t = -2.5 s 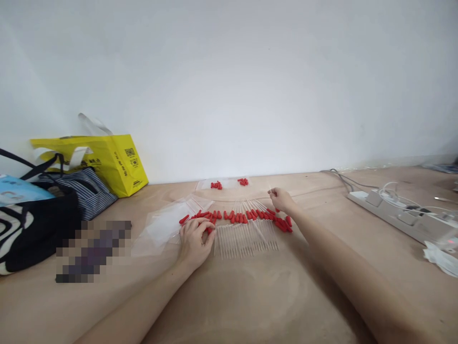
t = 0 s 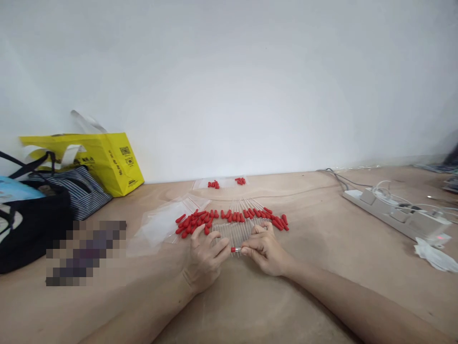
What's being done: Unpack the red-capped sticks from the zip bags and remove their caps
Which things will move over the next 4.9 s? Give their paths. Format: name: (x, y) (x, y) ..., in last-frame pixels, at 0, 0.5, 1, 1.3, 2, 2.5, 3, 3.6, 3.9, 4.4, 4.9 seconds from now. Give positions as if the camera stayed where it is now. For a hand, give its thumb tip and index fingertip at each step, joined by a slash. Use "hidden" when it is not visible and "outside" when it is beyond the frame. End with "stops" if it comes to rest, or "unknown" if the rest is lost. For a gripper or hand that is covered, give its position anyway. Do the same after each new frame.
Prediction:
red rubber cap: (233, 249) (213, 231) (208, 201) hidden hidden hidden hidden hidden hidden hidden hidden
clear glass stick: (241, 249) (261, 233) (259, 232) (256, 234) hidden hidden hidden hidden hidden hidden hidden
red rubber cap: hidden hidden hidden hidden hidden hidden (235, 248) (236, 253) (233, 254) (232, 255) (217, 234)
clear glass stick: hidden hidden hidden hidden hidden (264, 198) (249, 246) (243, 253) (240, 254) (239, 255) (253, 228)
left hand: (220, 248)/(230, 252) (209, 232)/(215, 234) (207, 209)/(210, 204) (213, 209)/(211, 211) (217, 242)/(218, 243) (217, 244)/(217, 246) (235, 250)/(237, 248) (229, 251)/(235, 255) (225, 253)/(231, 259) (220, 255)/(231, 260) (213, 235)/(217, 234)
right hand: (243, 249)/(250, 261) (257, 228)/(255, 241) (266, 230)/(256, 228) (260, 232)/(253, 233) (267, 208)/(269, 207) (263, 201)/(263, 203) (240, 251)/(241, 248) (244, 250)/(237, 252) (244, 252)/(239, 254) (243, 253)/(240, 254) (261, 235)/(249, 229)

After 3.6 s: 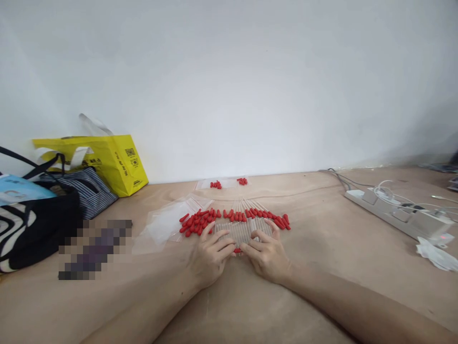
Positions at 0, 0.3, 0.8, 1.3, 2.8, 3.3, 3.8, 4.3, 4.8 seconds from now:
red rubber cap: (238, 250) (235, 252) (234, 252) (220, 233) hidden hidden hidden hidden hidden
clear glass stick: (245, 250) (242, 252) (241, 252) (254, 227) hidden hidden hidden hidden hidden
red rubber cap: hidden hidden hidden hidden (224, 216) (232, 245) (234, 251) (208, 233) hidden
clear glass stick: hidden hidden hidden hidden (234, 204) (244, 240) (242, 250) (256, 228) (267, 232)
left hand: (232, 249)/(237, 252) (227, 251)/(233, 256) (223, 252)/(233, 257) (216, 233)/(220, 232) (222, 211)/(222, 212) (235, 244)/(234, 245) (232, 249)/(235, 253) (204, 235)/(209, 232) (200, 223)/(205, 218)
right hand: (246, 248)/(239, 250) (246, 249)/(241, 252) (245, 251)/(242, 252) (262, 233)/(250, 227) (267, 220)/(260, 216) (244, 247)/(234, 243) (247, 248)/(240, 252) (262, 227)/(253, 223) (272, 229)/(263, 227)

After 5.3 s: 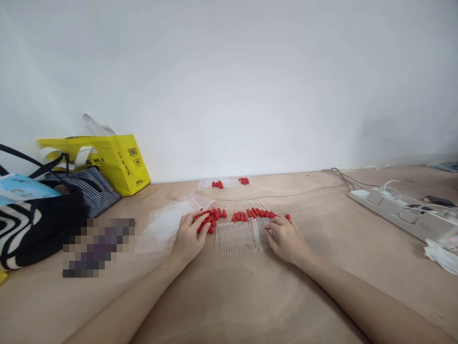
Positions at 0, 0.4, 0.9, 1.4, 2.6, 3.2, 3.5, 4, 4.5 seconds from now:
red rubber cap: (234, 219) (234, 226) (234, 236) (234, 247) (191, 221) hidden hidden hidden hidden
clear glass stick: hidden hidden hidden (244, 246) (266, 228) hidden hidden hidden hidden
red rubber cap: hidden hidden hidden hidden hidden hidden hidden (227, 225) (233, 245)
clear glass stick: hidden hidden hidden hidden hidden hidden hidden (242, 217) (243, 244)
left hand: (207, 223)/(210, 216) (235, 212)/(230, 213) unknown
right hand: (269, 231)/(265, 233) (278, 221)/(273, 223) (275, 222)/(269, 222) (245, 244)/(238, 241) (270, 228)/(259, 220) (261, 232)/(259, 234) (266, 226)/(263, 227) (262, 229)/(255, 216) (251, 244)/(240, 242)

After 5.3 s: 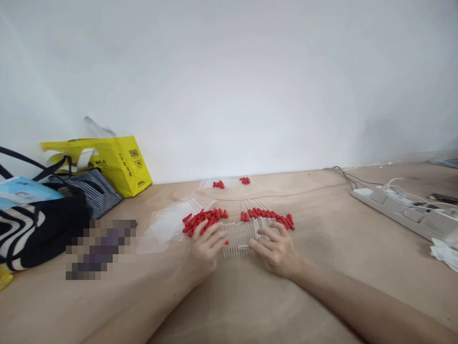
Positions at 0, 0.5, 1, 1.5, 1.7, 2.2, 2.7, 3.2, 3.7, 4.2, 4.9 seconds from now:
red rubber cap: (226, 242) (184, 209) hidden hidden hidden hidden hidden hidden hidden hidden hidden
clear glass stick: (247, 247) (270, 225) hidden hidden hidden hidden hidden hidden hidden hidden hidden
red rubber cap: hidden hidden (242, 216) (237, 209) (235, 206) (227, 238) (234, 240) (234, 243) (217, 230) (206, 203) hidden
clear glass stick: hidden hidden hidden hidden (239, 198) (238, 236) (242, 239) (241, 243) (254, 229) (270, 228) hidden
red rubber cap: hidden hidden hidden hidden hidden hidden (245, 217) (245, 217) (245, 217) (245, 217) (239, 209)
left hand: (218, 242)/(227, 244) (193, 209)/(187, 212) (225, 214)/(224, 219) (247, 213)/(240, 214) (237, 209)/(234, 211) (225, 237)/(223, 241) (231, 239)/(234, 240) (223, 242)/(231, 245) (210, 230)/(214, 231) (203, 207)/(204, 204) (247, 212)/(240, 215)
right hand: (257, 245)/(250, 244) (273, 225)/(263, 221) (270, 228)/(259, 223) (259, 226)/(259, 228) (263, 222)/(260, 222) (241, 238)/(237, 230) (245, 237)/(238, 238) (243, 240)/(242, 242) (257, 229)/(253, 226) (275, 229)/(260, 219) (263, 224)/(260, 226)

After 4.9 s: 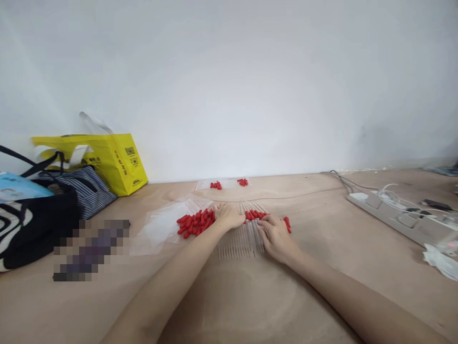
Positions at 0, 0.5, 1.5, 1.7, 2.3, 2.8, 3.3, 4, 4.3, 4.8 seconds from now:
red rubber cap: (236, 211) (232, 205) (231, 250) (232, 250) (220, 233) (187, 208) hidden hidden hidden hidden
clear glass stick: hidden (239, 200) (239, 249) (239, 250) (246, 238) (270, 221) hidden hidden hidden hidden
left hand: (245, 214)/(237, 217) (235, 211)/(230, 212) (229, 248)/(230, 253) (225, 249)/(229, 256) (217, 235)/(223, 235) (194, 206)/(190, 209) (198, 212)/(194, 216) (217, 249)/(207, 250) (217, 248)/(208, 249) (230, 241)/(233, 230)
right hand: (260, 227)/(257, 228) (267, 219)/(264, 218) (246, 247)/(240, 249) (246, 247)/(239, 250) (250, 239)/(246, 240) (267, 220)/(264, 214) (263, 221)/(263, 217) (266, 210)/(268, 210) (264, 205)/(264, 204) (247, 231)/(249, 228)

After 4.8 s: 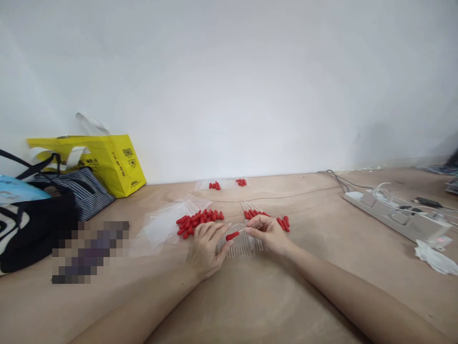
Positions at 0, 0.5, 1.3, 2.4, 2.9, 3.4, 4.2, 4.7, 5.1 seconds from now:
red rubber cap: (232, 236) (232, 242) (231, 247) (184, 210) hidden hidden hidden hidden hidden
clear glass stick: (245, 229) (240, 242) (239, 247) (238, 230) hidden hidden hidden hidden hidden
clear glass stick: hidden hidden hidden hidden hidden hidden (242, 238) (240, 245) (238, 246)
left hand: (229, 241)/(231, 230) (233, 242)/(233, 242) (221, 246)/(231, 250) (189, 211)/(189, 212) (183, 220)/(184, 219) (187, 221)/(188, 221) (229, 240)/(230, 241) (229, 243)/(230, 248) (222, 244)/(229, 249)
right hand: (245, 230)/(248, 228) (243, 243)/(238, 240) (244, 245)/(241, 247) (240, 240)/(237, 239) (259, 210)/(260, 210) (258, 204)/(258, 205) (245, 238)/(243, 238) (245, 243)/(241, 246) (244, 243)/(241, 246)

